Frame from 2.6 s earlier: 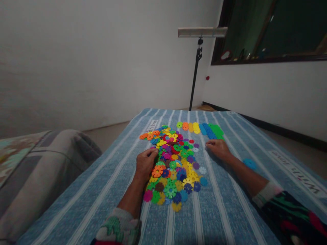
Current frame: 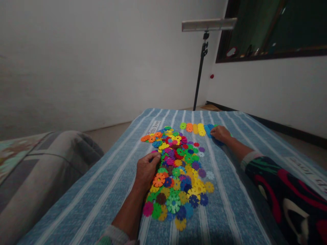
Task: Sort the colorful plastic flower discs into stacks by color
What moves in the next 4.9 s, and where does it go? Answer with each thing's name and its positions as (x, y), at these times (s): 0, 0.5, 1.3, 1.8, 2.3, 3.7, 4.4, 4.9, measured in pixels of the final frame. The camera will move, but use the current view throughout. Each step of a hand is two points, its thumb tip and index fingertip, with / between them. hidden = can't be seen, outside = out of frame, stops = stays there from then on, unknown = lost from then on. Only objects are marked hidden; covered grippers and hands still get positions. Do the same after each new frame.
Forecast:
yellow flower disc: (209, 187) (209, 187) (212, 189) (212, 187) hidden (197, 131) hidden hidden
right hand: (212, 134)/(210, 135) (210, 136)/(208, 137) (209, 187)/(206, 186) (208, 186)/(207, 184) unknown

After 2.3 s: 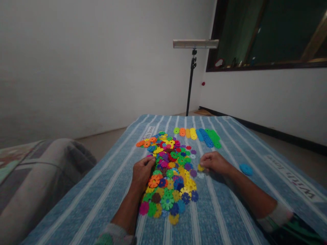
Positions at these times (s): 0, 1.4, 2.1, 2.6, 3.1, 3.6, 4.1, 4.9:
yellow flower disc: (192, 184) (192, 184) (192, 184) (192, 186) (196, 160) (194, 137) stops

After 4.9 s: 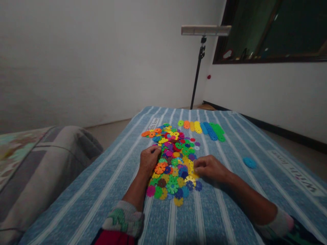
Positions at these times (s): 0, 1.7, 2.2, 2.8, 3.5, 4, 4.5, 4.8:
yellow flower disc: (191, 180) (199, 153) (200, 131) stops
right hand: (197, 171)/(196, 173) (198, 151)/(204, 154) (201, 130)/(203, 133) (202, 132)/(201, 134) (196, 163)/(193, 166) (196, 163)/(191, 165) stops

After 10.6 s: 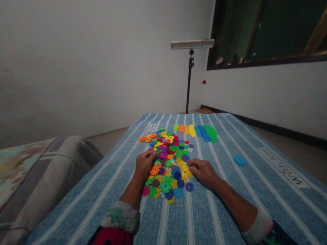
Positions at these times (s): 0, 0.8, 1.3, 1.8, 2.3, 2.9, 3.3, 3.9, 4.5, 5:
yellow flower disc: hidden hidden hidden hidden hidden hidden (187, 176) (191, 177) (189, 175) (186, 165)
yellow flower disc: hidden hidden hidden (186, 182) (196, 190) stops
right hand: (191, 168)/(187, 167) (186, 173)/(188, 175) (186, 174)/(185, 175) (190, 180)/(190, 184) (188, 184)/(190, 186) (187, 190)/(192, 187) (187, 179)/(194, 177) (190, 174)/(195, 176) (191, 181)/(192, 179) (189, 166)/(193, 173)

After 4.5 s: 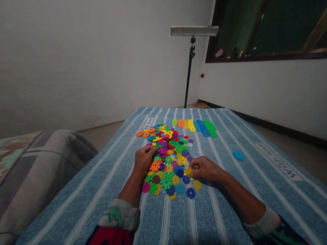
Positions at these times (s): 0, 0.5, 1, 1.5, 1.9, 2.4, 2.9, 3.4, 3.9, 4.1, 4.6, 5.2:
yellow flower disc: (189, 171) (187, 161) (188, 129) (186, 127) (185, 128) hidden hidden hidden hidden hidden hidden hidden
yellow flower disc: (197, 185) (197, 185) (197, 185) (197, 185) (197, 185) (197, 185) (196, 186) (187, 128) stops
yellow flower disc: (190, 175) (190, 175) (190, 175) (190, 175) (190, 175) (190, 175) (190, 175) (190, 175) (190, 175) (190, 175) (189, 175) (189, 162)
right hand: (191, 176)/(192, 175) (190, 161)/(193, 168) (188, 127)/(187, 129) (188, 127)/(187, 128) (188, 131)/(187, 133) (193, 177)/(193, 176) (200, 187)/(201, 186) (189, 128)/(187, 130) (187, 127)/(186, 127) (188, 129)/(187, 129) (189, 172)/(190, 171) (191, 159)/(193, 159)

